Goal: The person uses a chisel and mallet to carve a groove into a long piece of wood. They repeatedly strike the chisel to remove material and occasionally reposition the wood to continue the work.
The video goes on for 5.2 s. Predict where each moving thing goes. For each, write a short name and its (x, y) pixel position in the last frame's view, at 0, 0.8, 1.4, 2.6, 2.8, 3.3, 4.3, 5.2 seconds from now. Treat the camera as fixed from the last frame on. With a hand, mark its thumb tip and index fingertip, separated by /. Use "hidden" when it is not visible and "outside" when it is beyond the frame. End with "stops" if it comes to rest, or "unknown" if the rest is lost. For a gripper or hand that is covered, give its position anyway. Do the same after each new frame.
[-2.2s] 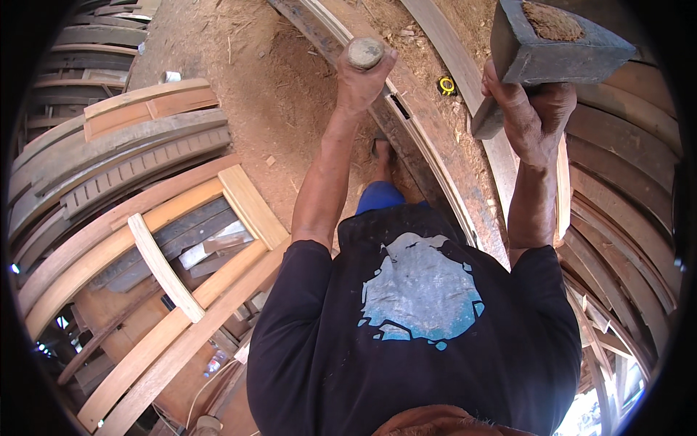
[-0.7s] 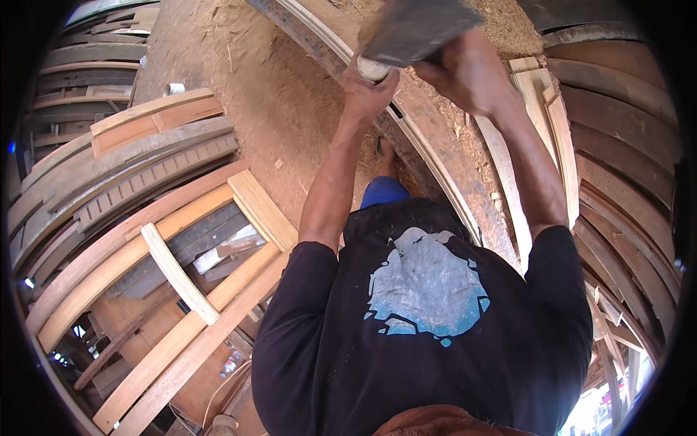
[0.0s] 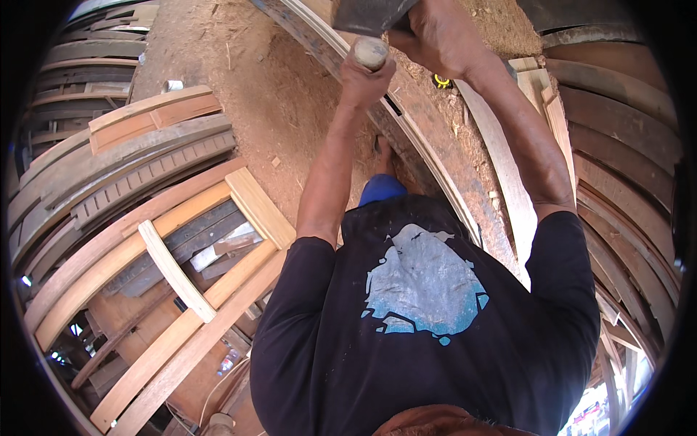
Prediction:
wooden-handled chisel: (369, 54) (372, 60) (348, 55) (359, 75) (360, 77) (363, 74) (356, 89) (358, 112)
dark block-headed mallet: (372, 14) (388, 24) (418, 21) (366, 30) (355, 34) (349, 25) (446, 97) (441, 143)
left hand: (394, 56)/(384, 51) (397, 61)/(386, 49) (381, 51)/(369, 49) (387, 74)/(377, 68) (387, 73)/(377, 67) (390, 76)/(378, 70) (380, 94)/(370, 85) (377, 114)/(372, 112)
right hand: (400, 40)/(403, 23) (413, 51)/(428, 44) (429, 45)/(422, 21) (393, 56)/(402, 47) (390, 58)/(405, 55) (383, 38)/(376, 21) (437, 127)/(448, 130) (429, 170)/(440, 160)

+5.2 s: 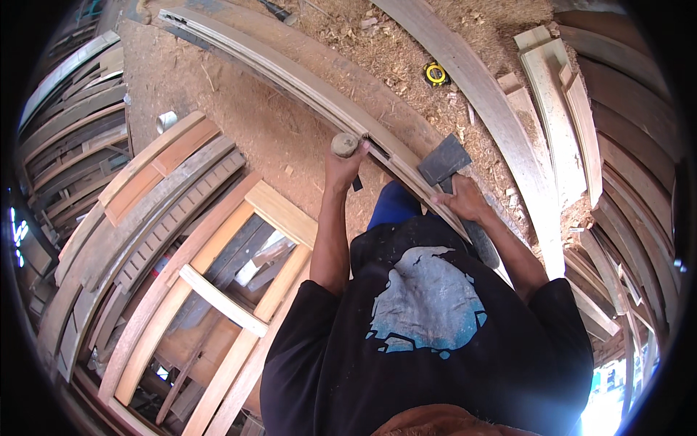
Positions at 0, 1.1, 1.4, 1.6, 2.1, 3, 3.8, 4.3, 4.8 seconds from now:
wooden-handled chisel: (345, 147) (282, 132) (296, 120) (296, 119) (300, 111) (301, 115) (284, 108) (306, 90) (302, 106)
dark block-headed mallet: (444, 161) (522, 293) (519, 283) (486, 346) (497, 305) (297, 125) (344, 224) (419, 336) (418, 328)
left hand: (367, 145)/(361, 142) (314, 117)/(307, 120) (330, 109)/(321, 114) (331, 108)/(320, 110) (334, 104)/(324, 106) (329, 100)/(318, 98) (310, 95)/(312, 97) (332, 89)/(318, 77) (333, 98)/(326, 100)
right hand: (433, 200)/(445, 179) (428, 267)/(433, 259) (413, 261)/(424, 249) (409, 322)/(425, 295) (391, 296)/(430, 238) (373, 148)/(358, 120) (310, 230)/(278, 183) (315, 290)/(283, 258) (317, 293)/(299, 253)

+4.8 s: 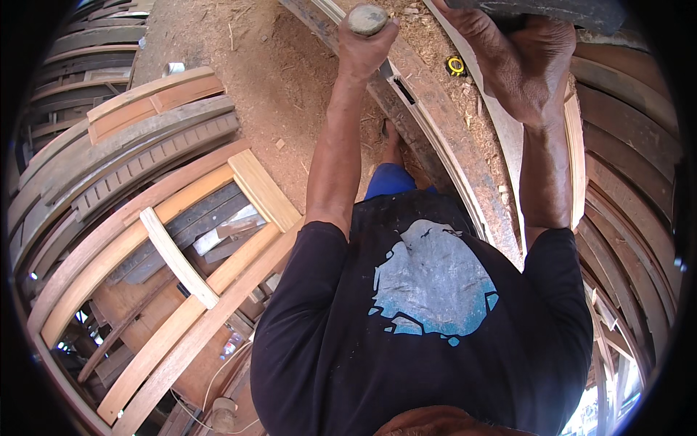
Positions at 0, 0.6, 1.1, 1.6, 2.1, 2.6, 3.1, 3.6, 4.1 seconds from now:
wooden-handled chisel: (366, 21) (365, 21) (366, 19) (348, 21) (376, 23) (375, 25) (367, 26) (370, 26) (361, 31)
dark block-headed mallet: (539, 11) (536, 10) (536, 11) (504, 3) hidden hidden hidden hidden hidden
left hand: (394, 22)/(388, 22) (398, 21)/(391, 18) (396, 21)/(390, 22) (375, 20)/(370, 22) (404, 23)/(393, 21) (402, 27)/(390, 20) (398, 26)/(385, 20) (397, 29)/(385, 22) (393, 31)/(381, 27)
right hand: (452, 7)/outside (451, 7)/outside (448, 5)/outside outside outside outside outside outside outside

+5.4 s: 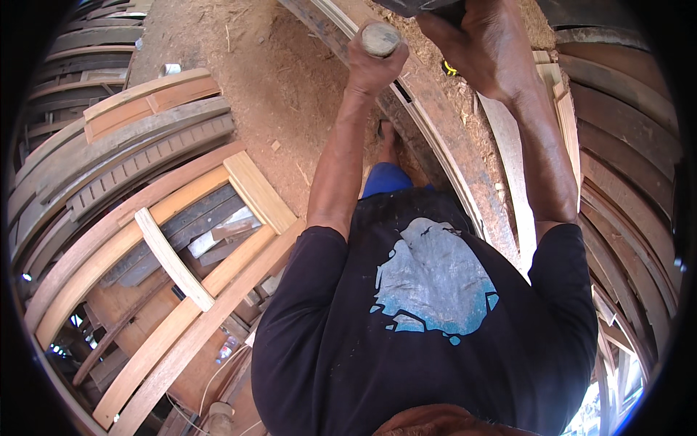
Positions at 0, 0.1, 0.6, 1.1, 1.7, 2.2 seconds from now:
wooden-handled chisel: (379, 40) (377, 41) (381, 36) (377, 30) (390, 60) (466, 91)
dark block-headed mallet: (423, 8) (419, 10) (411, 8) (388, 3) (468, 62) (501, 103)
long grooved wood piece: (419, 114) (419, 114) (419, 114) (419, 114) (419, 114) (408, 102)
left hand: (407, 42)/(393, 35) (406, 43)/(392, 35) (407, 42)/(396, 31) (402, 35)/(391, 26) (422, 56)/(413, 52) (441, 159)/(452, 126)
right hand: (423, 12)/outside (426, 20)/outside (437, 22)/outside (412, 31)/(409, 13) (442, 87)/(440, 81) (484, 114)/(479, 125)

